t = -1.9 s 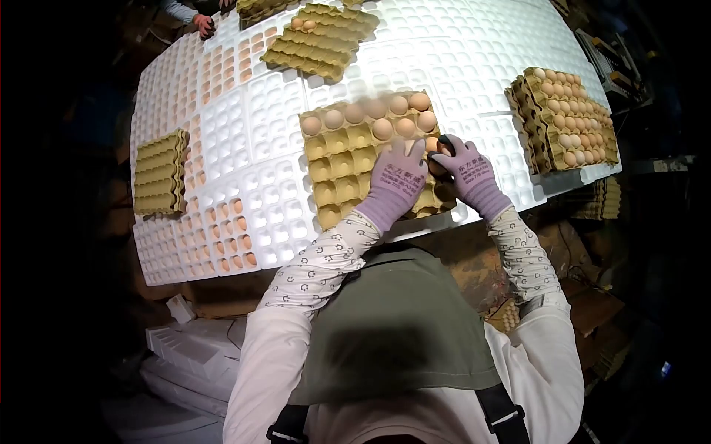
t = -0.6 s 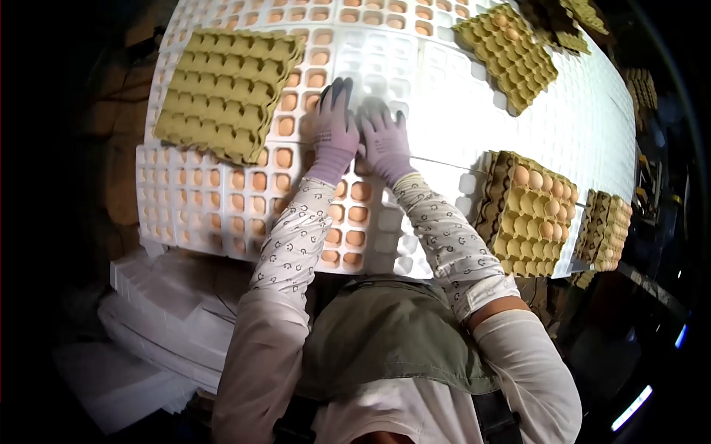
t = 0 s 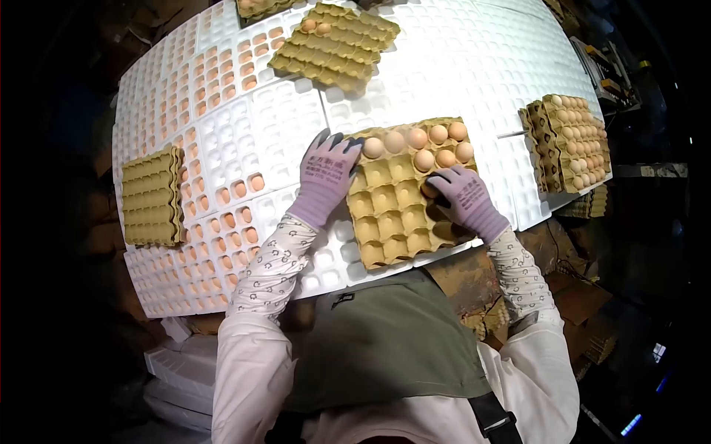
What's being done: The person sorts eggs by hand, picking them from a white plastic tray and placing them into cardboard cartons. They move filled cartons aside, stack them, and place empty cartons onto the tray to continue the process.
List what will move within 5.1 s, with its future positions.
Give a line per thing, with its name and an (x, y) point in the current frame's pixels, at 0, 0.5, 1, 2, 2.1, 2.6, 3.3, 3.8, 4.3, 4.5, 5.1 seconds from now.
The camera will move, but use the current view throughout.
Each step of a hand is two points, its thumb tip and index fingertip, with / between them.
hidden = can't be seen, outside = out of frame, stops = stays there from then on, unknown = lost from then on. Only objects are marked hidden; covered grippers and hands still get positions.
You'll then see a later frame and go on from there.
handful of brown eggs: (375, 147) (378, 140) (377, 127) (236, 168) (234, 171) (234, 171) hidden hidden hidden hidden hidden
handful of brown eggs: (431, 189) (432, 152) (427, 153) (244, 156) (242, 159) (240, 164) hidden hidden hidden hidden hidden
handful of brown eggs: hidden hidden hidden hidden hidden hidden (444, 157) (444, 157) (448, 156) (416, 151) (451, 123)
handful of brown eggs: hidden hidden hidden hidden hidden hidden (464, 153) (464, 153) (472, 176) (474, 179) (489, 122)
left hand: (355, 168)/(357, 138) (385, 145)/(384, 125) (393, 138)/(380, 122) (221, 174)/(218, 162) (216, 176)/(212, 160) (221, 155)/(213, 142) (239, 140)/(227, 139) (265, 146)/(246, 137) (465, 191)/(462, 167) (449, 142)/(437, 138) (456, 141)/(448, 117)
right hand: (441, 202)/(433, 183) (434, 161)/(434, 143) (435, 162)/(430, 139) (248, 155)/(241, 140) (241, 152)/(239, 139) (239, 158)/(234, 139) (334, 265)/(322, 241) (432, 236)/(434, 209) (482, 189)/(478, 177) (487, 186)/(483, 172) (497, 132)/(489, 119)

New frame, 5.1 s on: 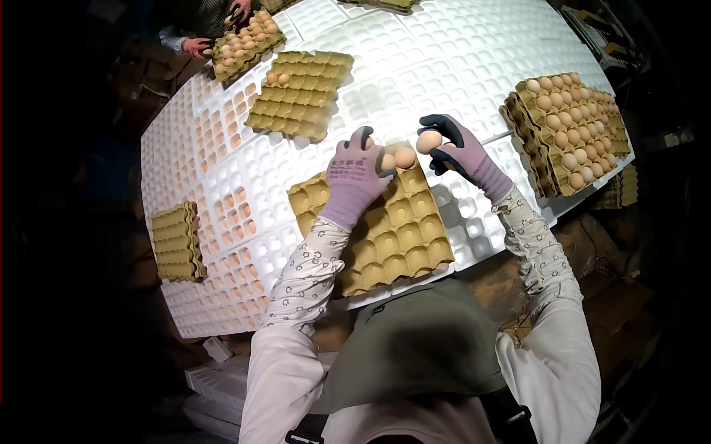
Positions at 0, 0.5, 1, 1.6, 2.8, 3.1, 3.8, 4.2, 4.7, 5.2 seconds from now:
cardboard egg tray: (380, 222) (380, 222) (380, 222) (380, 222) (162, 251) (154, 249) (174, 243) stops
handful of brown eggs: (380, 155) (256, 200) (212, 191) (200, 191) (200, 191) (200, 191) hidden hidden hidden hidden
handful of brown eggs: (429, 141) (348, 151) (235, 176) (233, 169) (233, 169) (233, 169) hidden hidden hidden hidden
handful of brown eggs: hidden hidden hidden hidden hidden hidden (330, 279) (332, 283) (344, 258) (296, 290)
handful of brown eggs: hidden hidden hidden hidden hidden hidden (350, 280) (358, 281) (383, 275) (379, 257)
left hand: (388, 173)/(375, 150) (232, 198)/(254, 187) (215, 191)/(209, 184) (221, 173)/(209, 162) (174, 250)/(156, 249) (175, 257)/(162, 244) (228, 253)/(209, 237) (330, 291)/(324, 274) (350, 275)/(346, 260) (273, 286)/(295, 278)
right hand: (427, 154)/(420, 140) (330, 140)/(327, 141) (228, 180)/(227, 167) (219, 184)/(214, 162) (273, 255)/(270, 229) (278, 257)/(273, 233) (366, 259)/(370, 233) (370, 296)/(359, 279) (388, 280)/(386, 265) (381, 262)/(377, 245)

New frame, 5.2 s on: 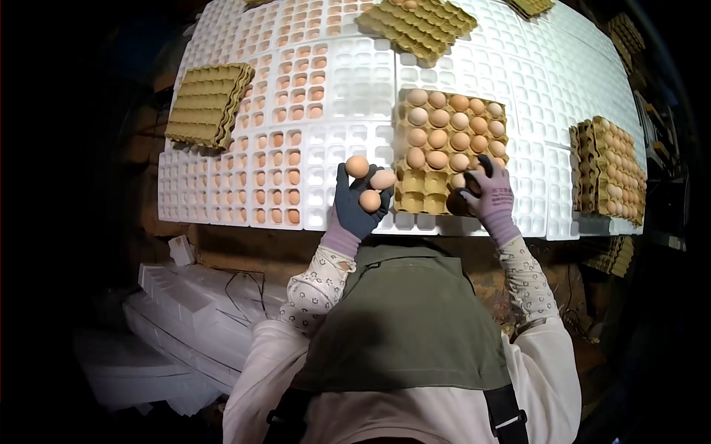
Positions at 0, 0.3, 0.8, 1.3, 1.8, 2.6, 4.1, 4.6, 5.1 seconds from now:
handful of brown eggs: (369, 182) (316, 162) (306, 145) (323, 142) (323, 142) (323, 142) (323, 142) hidden hidden
handful of brown eggs: (464, 183) (372, 157) (331, 151) (350, 147) (350, 147) (350, 147) (350, 147) hidden hidden
handful of brown eggs: hidden hidden hidden hidden (405, 126) (404, 140) (323, 184) stops
handful of brown eggs: hidden hidden hidden (437, 161) (495, 168) (463, 137) (352, 189) stops
handful of brown eggs: hidden hidden hidden hidden hidden hidden (477, 195) (487, 184) (486, 148)
handful of brown eggs: hidden hidden hidden hidden hidden hidden (493, 197) (507, 190) (501, 157)
left hand: (347, 167)/(374, 169) (318, 162)/(317, 158) (304, 132)/(296, 110) (411, 172)/(414, 145) (415, 127)/(409, 119) (403, 142)/(402, 136) (428, 201)/(426, 173) (489, 176)/(484, 170) (485, 169)/(486, 154)
right hand: (465, 189)/(471, 171) (376, 160)/(380, 146) (321, 131)/(324, 111) (437, 169)/(439, 150) (484, 164)/(482, 155) (460, 147)/(464, 128) (491, 222)/(501, 201) (512, 197)/(511, 187) (506, 179)/(504, 160)

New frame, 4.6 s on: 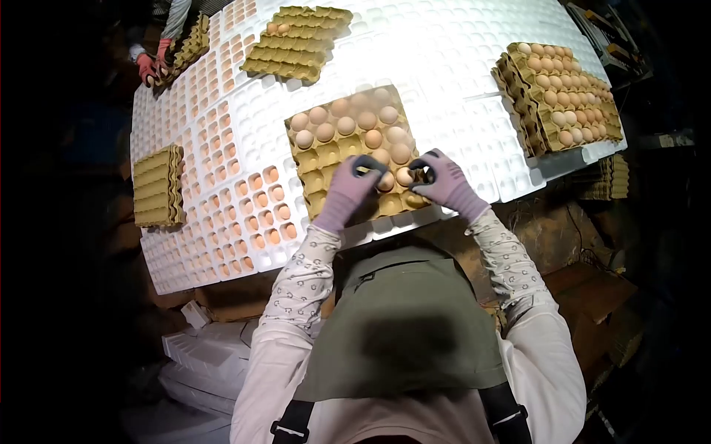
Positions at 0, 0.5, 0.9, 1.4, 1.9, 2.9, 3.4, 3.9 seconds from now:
handful of brown eggs: (382, 180) (373, 142) (286, 241) (248, 252) (249, 256) hidden hidden hidden
handful of brown eggs: (413, 175) (397, 142) (334, 206) (282, 251) (264, 152) hidden hidden hidden
handful of brown eggs: hidden hidden hidden hidden (306, 135) (318, 123) (334, 110) (243, 144)
handful of brown eggs: hidden hidden hidden hidden (347, 135) (396, 125) (387, 102) (312, 102)
left hand: (375, 174)/(372, 168) (379, 164)/(374, 149) (278, 236)/(287, 225) (260, 267)/(254, 249) (229, 169)/(219, 154) (328, 140)/(321, 121) (347, 128)/(343, 118) (249, 144)/(244, 133)
right hand: (419, 181)/(417, 170) (411, 163)/(400, 144) (329, 208)/(329, 199) (287, 257)/(277, 240) (254, 153)/(263, 138) (398, 126)/(397, 116) (390, 107)/(384, 97) (309, 94)/(308, 99)

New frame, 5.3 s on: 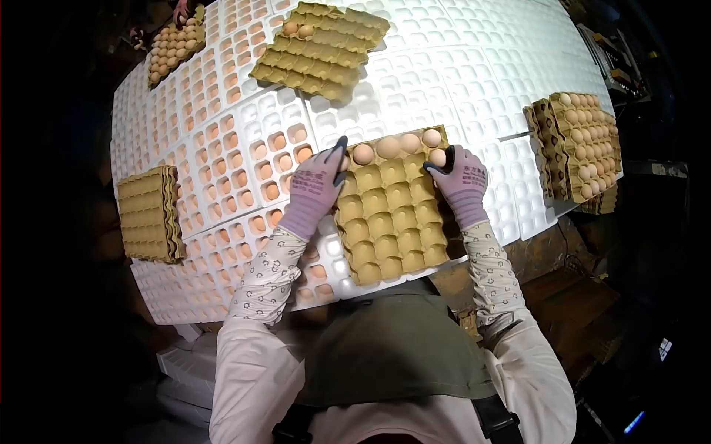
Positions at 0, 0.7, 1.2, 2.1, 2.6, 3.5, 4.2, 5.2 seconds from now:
cardboard egg tray: (396, 206) (396, 206) (396, 206) (396, 206) (394, 198) (149, 211) (178, 200) (213, 203)
cardboard tray of eggs: hidden hidden hidden hidden hidden (363, 209) (397, 202) (475, 183)
stack of empty cardboard trays: (153, 215) (153, 215) (153, 215) (153, 215) (153, 215) (154, 214) (185, 203) (216, 204)
handful of brown eggs: (351, 159) (388, 137) (300, 146) (271, 123) (259, 114) (259, 114) (259, 114) hidden
handful of brown eggs: (437, 155) (437, 126) (418, 116) (324, 106) (287, 106) (287, 106) (287, 106) hidden
left hand: (339, 170)/(339, 138) (389, 154)/(391, 133) (284, 145)/(295, 130) (252, 100)/(238, 90) (356, 244)/(327, 219) (148, 236)/(144, 241) (184, 248)/(186, 239) (441, 204)/(433, 197)
right hand: (431, 169)/(450, 158) (440, 128)/(441, 123) (410, 105)/(401, 111) (260, 117)/(253, 97) (473, 193)/(465, 203) (391, 229)/(401, 199) (458, 211)/(468, 200) (534, 172)/(525, 166)

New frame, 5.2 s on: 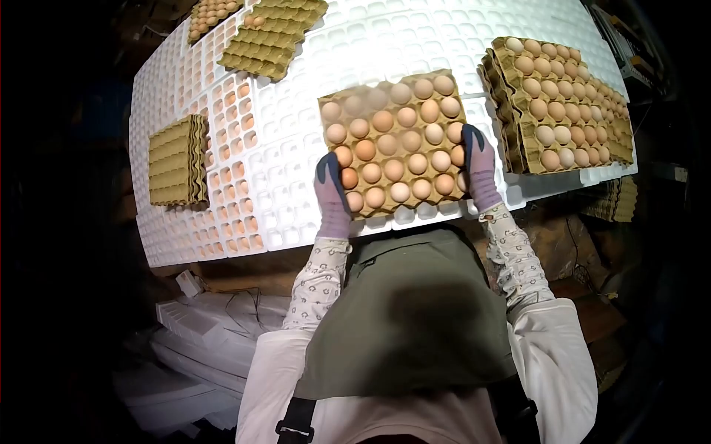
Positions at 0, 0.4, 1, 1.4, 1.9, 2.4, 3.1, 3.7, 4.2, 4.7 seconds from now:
cardboard tray of eggs: (396, 144) (423, 135) stops
handful of brown eggs: (351, 189) (378, 175) (380, 159) (361, 175) (340, 194) (260, 244) (272, 225) stops
handful of brown eggs: hidden (444, 176) (430, 163) (400, 139) (386, 157) (306, 232) (299, 219) (299, 219) (299, 219) hidden
handful of brown eggs: hidden hidden hidden hidden hidden hidden (368, 144) (364, 127) (405, 120) (290, 198)
handful of brown eggs: hidden hidden hidden hidden hidden hidden (408, 150) (464, 146) (442, 127) (361, 167)
left hand: (330, 160)/(334, 155) (387, 206)/(387, 180) (384, 169)/(387, 150) (380, 179)/(380, 165) (343, 194)/(340, 180) (274, 251)/(261, 241) (279, 213)/(263, 197) (371, 135)/(369, 129) (417, 142)/(413, 130) (289, 194)/(293, 187)
right hand: (465, 130)/(461, 127) (448, 190)/(444, 171) (425, 169)/(427, 152) (391, 166)/(396, 156) (398, 167)/(398, 156) (313, 237)/(307, 217) (292, 220)/(286, 194) (455, 151)/(450, 139) (450, 137)/(445, 121) (365, 165)/(365, 158)

